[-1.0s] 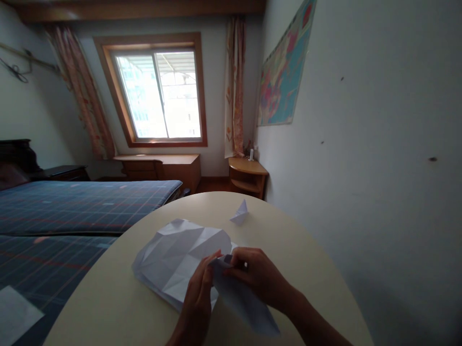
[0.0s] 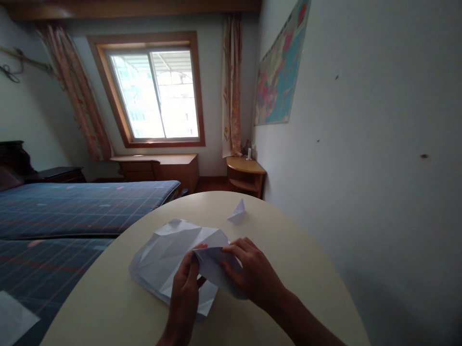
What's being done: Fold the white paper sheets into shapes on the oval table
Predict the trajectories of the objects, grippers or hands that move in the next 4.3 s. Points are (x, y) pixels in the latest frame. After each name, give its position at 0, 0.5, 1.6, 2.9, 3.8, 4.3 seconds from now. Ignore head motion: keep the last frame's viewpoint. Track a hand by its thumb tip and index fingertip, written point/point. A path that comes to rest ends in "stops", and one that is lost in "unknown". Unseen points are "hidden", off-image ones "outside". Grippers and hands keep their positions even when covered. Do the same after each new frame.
white origami paper: (218, 268) (221, 274) (218, 266) (203, 253) (203, 251) (208, 247)
left hand: (199, 254)/(204, 248) (218, 267)/(210, 247) (217, 264)/(207, 250) (195, 249)/(188, 245) (192, 249)/(190, 246) (202, 251)/(198, 248)
right hand: (227, 263)/(221, 255) (223, 273)/(219, 263) (235, 253)/(234, 255) (231, 249)/(227, 243) (227, 258)/(225, 259) (233, 247)/(231, 248)

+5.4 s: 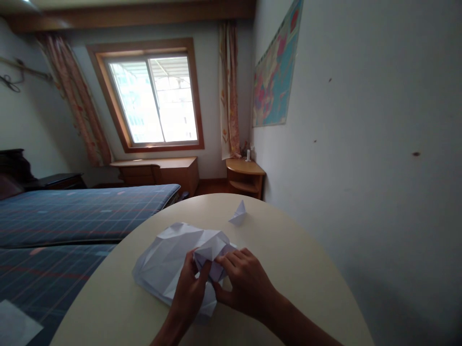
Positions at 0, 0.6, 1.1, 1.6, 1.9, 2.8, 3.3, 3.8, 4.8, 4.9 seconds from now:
white origami paper: (212, 259) (220, 267) (221, 286) (225, 290) (222, 283) (225, 286) (220, 283) (212, 285) (221, 270) (221, 270)
left hand: (210, 258)/(206, 252) (218, 267)/(216, 249) (215, 263)/(220, 262) (210, 261)/(214, 274) (210, 257)/(216, 271) (216, 265)/(210, 263) (206, 261)/(203, 258) (203, 255)/(193, 252) (190, 255)/(197, 249) (190, 254)/(196, 253)
right hand: (217, 284)/(216, 266) (220, 272)/(220, 265) (221, 269)/(222, 265) (221, 265)/(222, 268) (229, 264)/(233, 259) (231, 254)/(237, 256) (230, 252)/(236, 254) (224, 259)/(228, 261) (236, 243)/(240, 247) (236, 244)/(239, 247)

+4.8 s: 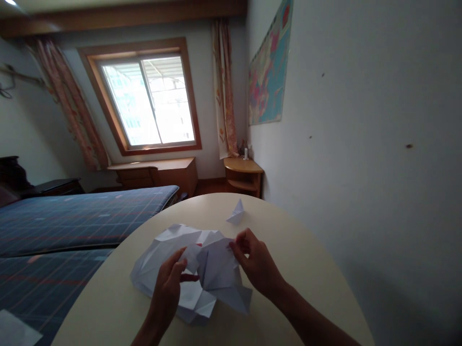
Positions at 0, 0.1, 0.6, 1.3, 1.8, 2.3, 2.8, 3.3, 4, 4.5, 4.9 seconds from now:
white origami paper: (218, 271) (218, 271) (217, 269) (203, 253) (220, 257) (230, 274) (227, 273) (237, 271) (223, 256) (225, 255) (228, 257)
left hand: (186, 257)/(194, 250) (186, 255)/(192, 255) (204, 261)/(192, 238) (185, 251)/(185, 240) (203, 262)/(183, 235) (220, 263)/(220, 261) (216, 239)/(215, 244) (223, 249)/(222, 254) (218, 241)/(218, 238) (214, 240)/(216, 235) unknown
right hand: (232, 243)/(236, 247) (232, 244)/(236, 246) (228, 252)/(229, 252) (215, 296)/(224, 243) (241, 239)/(235, 237) (229, 251)/(228, 248) (232, 251)/(231, 248) (234, 242)/(235, 241) (233, 246)/(234, 236) (236, 243)/(243, 233) (235, 248)/(244, 236)

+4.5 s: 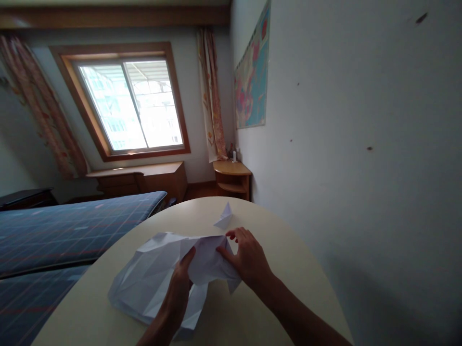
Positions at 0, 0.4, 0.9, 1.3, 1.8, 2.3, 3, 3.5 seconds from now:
right hand: (221, 248)/(227, 237) (220, 253)/(228, 240) (220, 260)/(223, 241) (219, 252)/(221, 248) (213, 266)/(211, 253) (219, 257)/(217, 248) (212, 266)/(216, 248) (227, 239)/(227, 243)

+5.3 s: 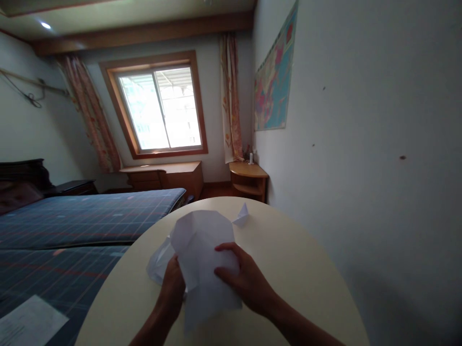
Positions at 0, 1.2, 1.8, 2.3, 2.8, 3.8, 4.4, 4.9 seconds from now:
white origami paper: (205, 264) (192, 255) (195, 263) (199, 266) (201, 257) (190, 239) (189, 255) (187, 247)
white origami paper: (242, 214) (242, 214) (242, 214) (242, 214) (242, 214) (242, 214) (241, 213) (236, 226)
right hand: (219, 273)/(220, 248) (226, 242)/(223, 239) (220, 276)/(205, 269) (225, 242)/(221, 227) (230, 238)/(222, 228) (205, 270)/(202, 269) (237, 226)/(231, 217) (226, 248)/(222, 241)

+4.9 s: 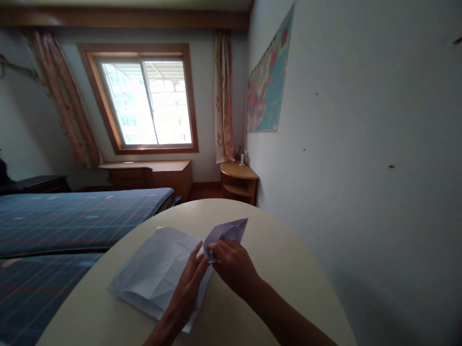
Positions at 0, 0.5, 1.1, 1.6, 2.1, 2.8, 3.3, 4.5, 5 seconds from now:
white origami paper: (225, 236) (228, 264) (218, 265) (203, 271) (218, 273) (215, 288) (216, 287) (199, 290) (198, 294)
left hand: (202, 261)/(201, 244) (204, 282)/(208, 265) (200, 280)/(204, 280) (188, 270)/(192, 271) (210, 279)/(213, 276) (196, 268)/(192, 248) (194, 264)/(201, 267) (178, 251)/(174, 249) (180, 257)/(164, 255)
right hand: (214, 260)/(208, 251) (212, 292)/(210, 286) (217, 304)/(204, 298) (217, 326)/(214, 318) (223, 264)/(224, 258) (221, 273)/(218, 272) (228, 262)/(232, 254) (212, 311)/(203, 306) (209, 306)/(204, 305)

